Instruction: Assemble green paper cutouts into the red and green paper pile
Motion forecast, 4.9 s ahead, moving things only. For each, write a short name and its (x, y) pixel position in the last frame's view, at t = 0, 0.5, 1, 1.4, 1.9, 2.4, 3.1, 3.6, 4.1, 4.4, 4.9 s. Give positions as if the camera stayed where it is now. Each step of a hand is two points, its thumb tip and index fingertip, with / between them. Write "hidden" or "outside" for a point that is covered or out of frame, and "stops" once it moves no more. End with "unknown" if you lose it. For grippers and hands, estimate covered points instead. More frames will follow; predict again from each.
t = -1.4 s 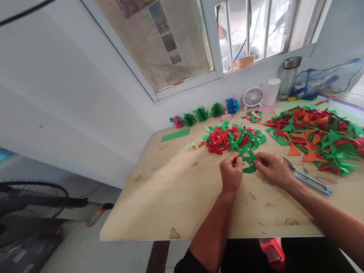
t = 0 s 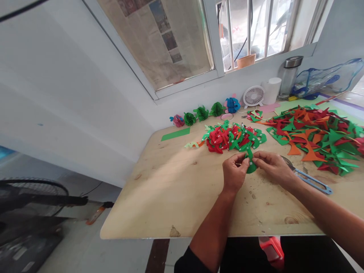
left hand: (249, 159)/(251, 154) (248, 159)/(251, 153) (253, 165)/(254, 153) (252, 164)/(253, 152) (254, 165)/(255, 152) (249, 161)/(252, 154) (249, 158)/(252, 158) (249, 157)/(250, 159) (246, 156)/(247, 157) stops

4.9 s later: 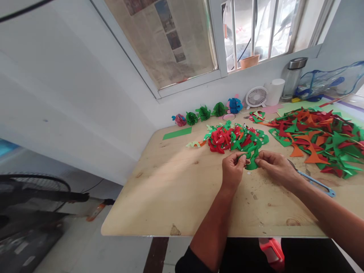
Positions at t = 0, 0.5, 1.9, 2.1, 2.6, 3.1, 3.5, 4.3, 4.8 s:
green paper cutout stack with white tape tabs: (252, 160) (254, 160) (263, 164) (264, 164) (265, 165) (263, 164) (263, 165) stops
left hand: (247, 156)/(249, 155) (248, 158)/(251, 153) (259, 165)/(259, 156) (262, 167)/(260, 157) (262, 167)/(260, 158) (261, 166)/(260, 158) (260, 165)/(259, 157) (260, 165)/(259, 157) (258, 163)/(257, 157)
right hand: (254, 161)/(259, 166) (253, 159)/(259, 167) (262, 161)/(258, 165) stops

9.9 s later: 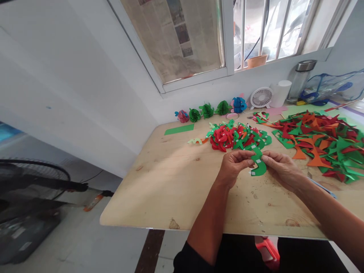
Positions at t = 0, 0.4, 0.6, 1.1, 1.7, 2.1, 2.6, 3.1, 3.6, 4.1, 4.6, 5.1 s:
green paper cutout stack with white tape tabs: (258, 162) (259, 162) (258, 162) (259, 164) (258, 164) (259, 165) (259, 165) (260, 166) (259, 169) (259, 170) stops
left hand: (257, 163)/(255, 156) (257, 163)/(255, 156) (258, 163)/(254, 156) (260, 164)/(256, 158) (259, 161)/(254, 162) (261, 164)/(255, 164) (263, 165)/(256, 165) (262, 166)/(256, 165) (258, 161)/(254, 160) (255, 159)/(254, 156) (255, 159)/(253, 157) (256, 160)/(252, 160)
right hand: (261, 158)/(258, 161) (260, 158)/(257, 160) (260, 157)/(258, 160) (256, 160)/(256, 162) (255, 161)/(257, 164) (257, 159)/(257, 162) (257, 158)/(257, 162) (257, 157)/(258, 162) (257, 159)/(257, 163) (256, 162)/(254, 164) stops

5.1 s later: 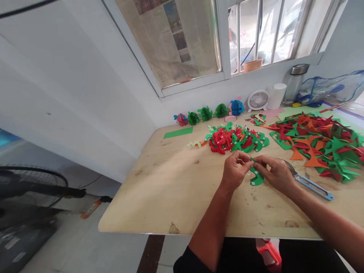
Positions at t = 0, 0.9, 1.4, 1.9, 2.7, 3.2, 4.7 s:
right hand: (253, 164)/(252, 167) (252, 165)/(255, 170) (252, 164)/(253, 168) (254, 163)/(256, 169) (254, 163)/(260, 170) stops

